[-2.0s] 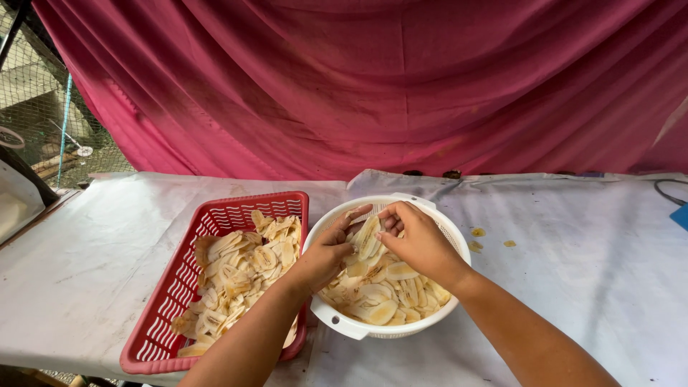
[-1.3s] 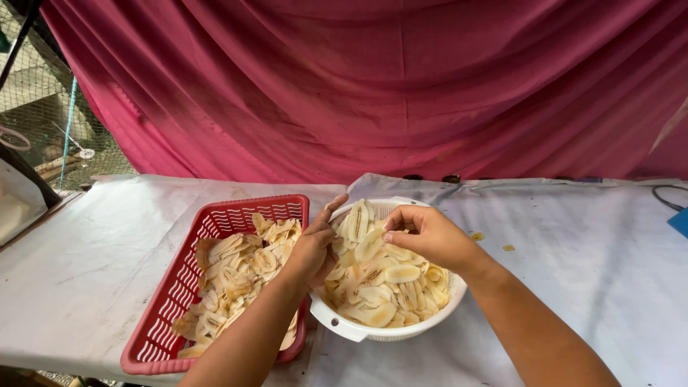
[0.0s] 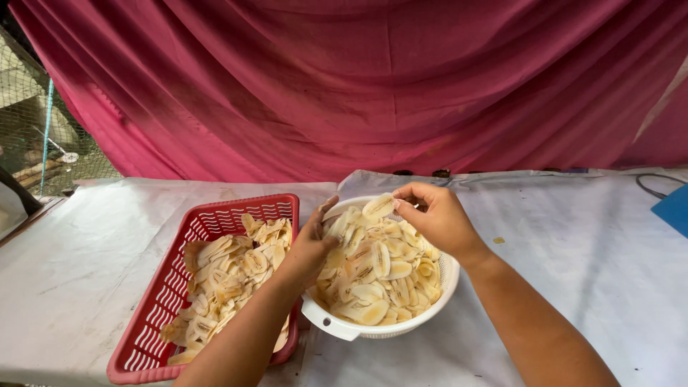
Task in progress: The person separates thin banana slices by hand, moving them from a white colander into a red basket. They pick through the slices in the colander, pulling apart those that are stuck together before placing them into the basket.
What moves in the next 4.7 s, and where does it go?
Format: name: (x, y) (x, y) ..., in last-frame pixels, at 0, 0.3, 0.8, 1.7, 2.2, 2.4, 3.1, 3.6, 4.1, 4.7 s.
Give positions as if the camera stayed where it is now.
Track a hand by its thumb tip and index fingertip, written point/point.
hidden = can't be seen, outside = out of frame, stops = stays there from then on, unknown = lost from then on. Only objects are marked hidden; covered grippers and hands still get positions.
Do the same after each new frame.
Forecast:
small bunch of banana slices: (344, 231) (345, 228) (345, 234) (348, 238) (351, 246) (355, 241) (345, 246) (327, 226) (338, 237) (330, 227)
left hand: (341, 241)/(338, 198) (338, 240)/(336, 197) (352, 244)/(345, 202) (336, 248)/(344, 204) (343, 255)/(350, 207) (343, 251)/(348, 206) (355, 258)/(353, 212) (317, 232)/(312, 200) (334, 244)/(335, 198) (324, 235)/(324, 193)
right hand: (396, 204)/(391, 199) (406, 223)/(402, 217) (369, 248)/(359, 238) (369, 252)/(363, 240) (364, 235)/(361, 229) (396, 196)/(392, 190) (369, 254)/(358, 245) (368, 232)/(362, 225) (357, 253)/(350, 244) (364, 249)/(353, 244)

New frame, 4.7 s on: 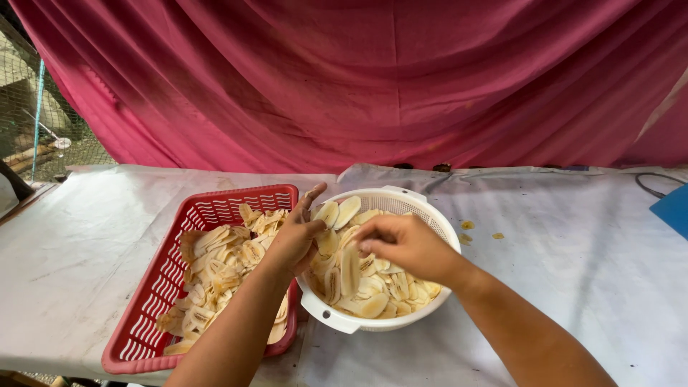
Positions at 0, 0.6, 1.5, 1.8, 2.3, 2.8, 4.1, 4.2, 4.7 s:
small bunch of banana slices: (331, 220) (344, 239) (343, 234) (339, 232) (335, 237) (331, 229) (335, 237) (338, 243) (351, 247)
left hand: (326, 228)/(326, 186) (336, 237)/(344, 197) (350, 229)/(345, 200) (352, 226)/(341, 195) (346, 232)/(339, 201) (342, 223)/(339, 194) (324, 238)/(325, 202) (329, 240)/(332, 204) (340, 252)/(343, 205)
right hand: (367, 243)/(356, 237) (363, 247)/(356, 234) (372, 224)/(367, 210) (376, 217)/(374, 203) (373, 215)/(370, 203) (363, 231)/(359, 212) (355, 261)/(350, 251) (351, 261)/(347, 245) (360, 239)/(355, 234)

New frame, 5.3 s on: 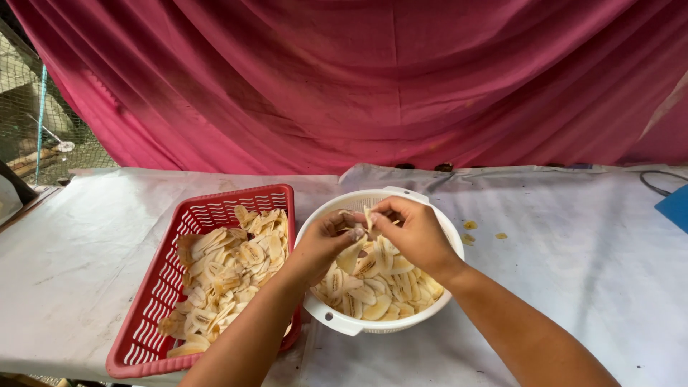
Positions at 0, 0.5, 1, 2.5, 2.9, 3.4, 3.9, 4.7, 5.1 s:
small bunch of banana slices: (356, 241) (357, 238) (359, 236) (350, 224) (351, 223) (345, 232) (338, 234) (352, 235) (358, 242)
left hand: (359, 231)/(366, 221) (361, 232)/(368, 227) (357, 233)/(364, 229) (354, 225)/(357, 215) (355, 228)/(358, 220) (353, 224)/(352, 208) (348, 226)/(346, 209) (352, 246)/(349, 199) (352, 254)/(352, 199)
right hand: (374, 217)/(370, 216) (367, 228)/(362, 222) (365, 231)/(363, 228) (364, 233)/(368, 224) (372, 233)/(366, 222) (401, 200)/(398, 189) (400, 204)/(396, 195) (365, 252)/(353, 233) (370, 236)/(362, 228)

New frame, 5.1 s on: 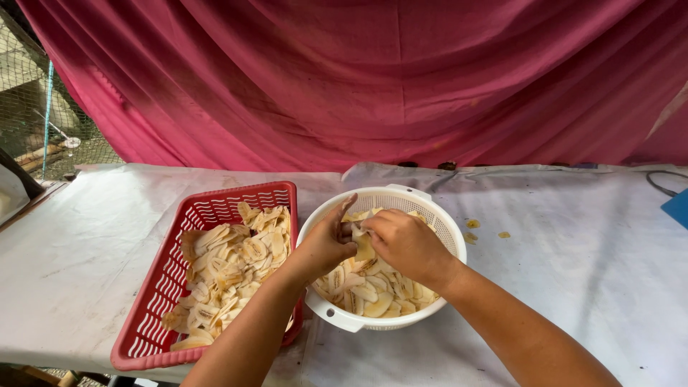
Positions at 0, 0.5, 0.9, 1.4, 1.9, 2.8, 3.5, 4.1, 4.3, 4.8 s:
stack of stuck banana slices: hidden hidden hidden hidden (223, 211) (356, 252) (356, 226) (364, 233) (363, 238) (354, 229)
left hand: (354, 250)/(356, 195) (320, 239)/(341, 204) (233, 220)/(241, 203) (219, 235)/(216, 233) (201, 198)/(211, 197) (356, 257)/(367, 238) (347, 242)/(357, 205) (348, 245)/(363, 212) (345, 244)/(363, 214) (340, 228)/(351, 202)
right hand: (372, 232)/(365, 224) (377, 234)/(363, 226) (375, 239)/(364, 233) (370, 246)/(362, 238) (367, 266)/(364, 257) (380, 238)/(366, 225) (362, 248)/(359, 237) (382, 214)/(379, 207) (405, 191)/(402, 186) (361, 253)/(356, 239)

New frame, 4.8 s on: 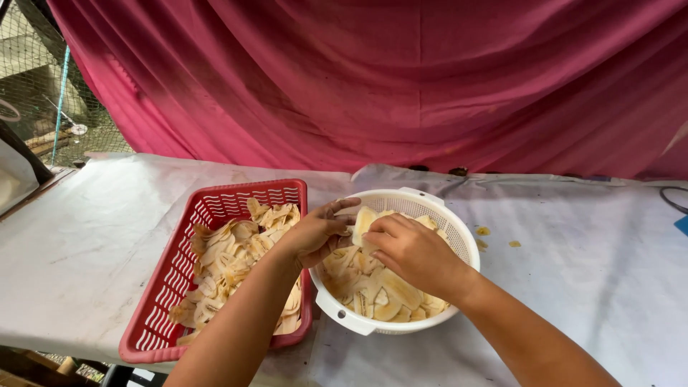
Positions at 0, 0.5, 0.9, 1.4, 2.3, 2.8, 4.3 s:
stack of stuck banana slices: (364, 230) (374, 236) (373, 234) (363, 212) (374, 219) hidden hidden
left hand: (349, 228)/(360, 202) (359, 240)/(369, 203) (367, 241)/(373, 206) (353, 216)/(355, 189) (366, 237)/(376, 207) (360, 249)/(370, 220) (233, 220)/(228, 219)
right hand: (373, 255)/(368, 240) (381, 233)/(377, 227) (393, 212)/(384, 211) (382, 227)/(378, 213) (387, 223)/(382, 205) (420, 240)/(413, 225) (408, 262)/(406, 242)

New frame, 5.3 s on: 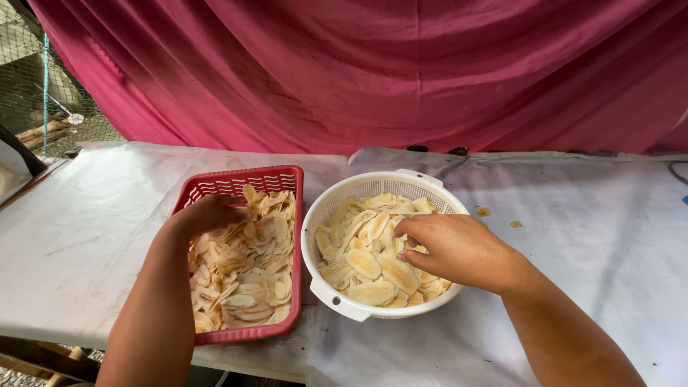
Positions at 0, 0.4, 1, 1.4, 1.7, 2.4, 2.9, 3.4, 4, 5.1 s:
large clump of banana slices: hidden (243, 236) (210, 187) (317, 198) (357, 227) (359, 232) (355, 218) (356, 221) (352, 215) (352, 213)
left hand: (242, 218)/(240, 202) (258, 239)/(257, 215) (188, 165)/(216, 164) (318, 200)/(342, 185) (360, 226)/(378, 222) (355, 233)/(381, 213) (352, 218)/(376, 202) (349, 233)/(368, 221) (348, 226)/(367, 213) (348, 236)/(361, 209)
right hand: (400, 256)/(395, 234) (399, 258)/(393, 238) (400, 258)/(394, 237) (385, 235)/(376, 212) (385, 248)/(368, 218) (414, 204)/(406, 195) (401, 223)/(390, 213) (376, 244)/(365, 224) (374, 243)/(364, 225) (370, 250)/(360, 231)

